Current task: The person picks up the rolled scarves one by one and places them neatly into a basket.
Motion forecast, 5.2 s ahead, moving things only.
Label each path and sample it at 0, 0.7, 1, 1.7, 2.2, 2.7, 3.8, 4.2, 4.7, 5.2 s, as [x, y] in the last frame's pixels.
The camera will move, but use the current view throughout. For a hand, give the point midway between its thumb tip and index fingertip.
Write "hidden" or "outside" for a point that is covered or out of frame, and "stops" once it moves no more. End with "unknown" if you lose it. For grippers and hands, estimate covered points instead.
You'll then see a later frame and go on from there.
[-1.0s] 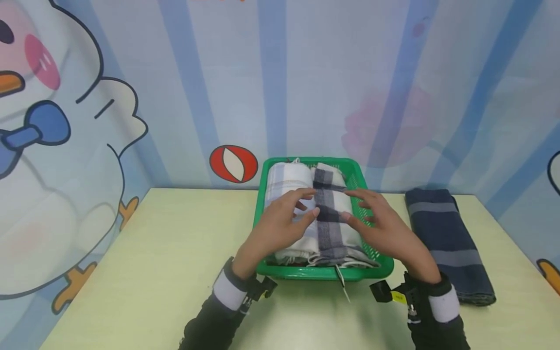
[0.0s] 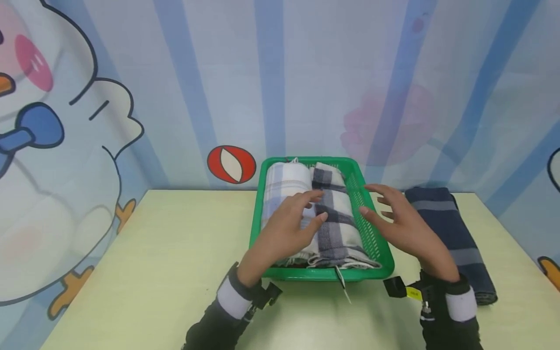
left hand: [321, 203] [329, 207] [330, 208] [335, 210] [339, 212] [340, 213] [352, 215] [357, 218] [356, 220] unknown
right hand: [356, 197] [384, 191] [391, 191] [405, 193] [402, 197] [406, 201] [410, 213] [421, 216] [430, 222] [434, 223]

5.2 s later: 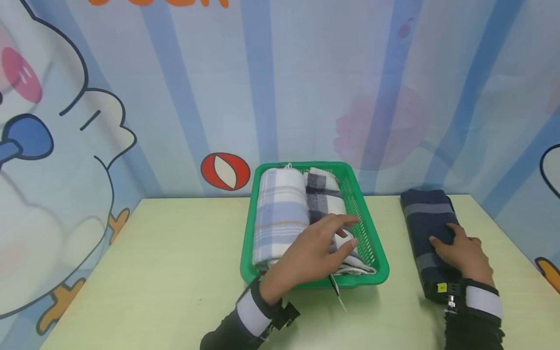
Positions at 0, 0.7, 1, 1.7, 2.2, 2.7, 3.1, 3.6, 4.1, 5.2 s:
dark navy scarf with gray stripes: [440, 242] [434, 241] [432, 240] [426, 240] [422, 238] [419, 236] [417, 230] [418, 223] [416, 217] [406, 207]
right hand: [429, 225] [429, 226] [432, 221] [424, 217] [420, 213] [414, 211] [411, 204] [412, 196] [413, 192] [409, 183]

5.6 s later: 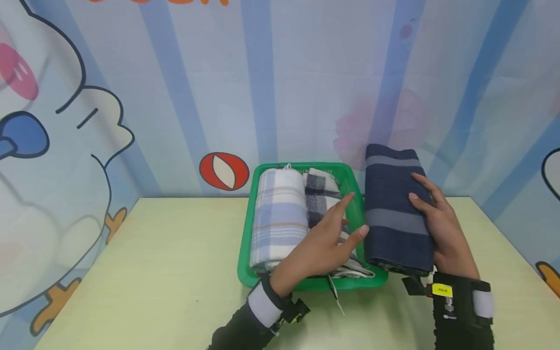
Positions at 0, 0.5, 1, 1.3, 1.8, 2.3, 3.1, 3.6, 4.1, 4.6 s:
dark navy scarf with gray stripes: [396, 207] [382, 204] [371, 201] [366, 203] [360, 203] [349, 205] [338, 211] [334, 214] stops
left hand: [353, 207] [352, 207] [349, 210] [349, 212] [346, 214] [337, 215] [329, 219] [326, 221] [329, 227] [333, 243]
right hand: [403, 182] [389, 178] [379, 178] [374, 178] [366, 180] [353, 181] [341, 184] [337, 190] [335, 194] [331, 201]

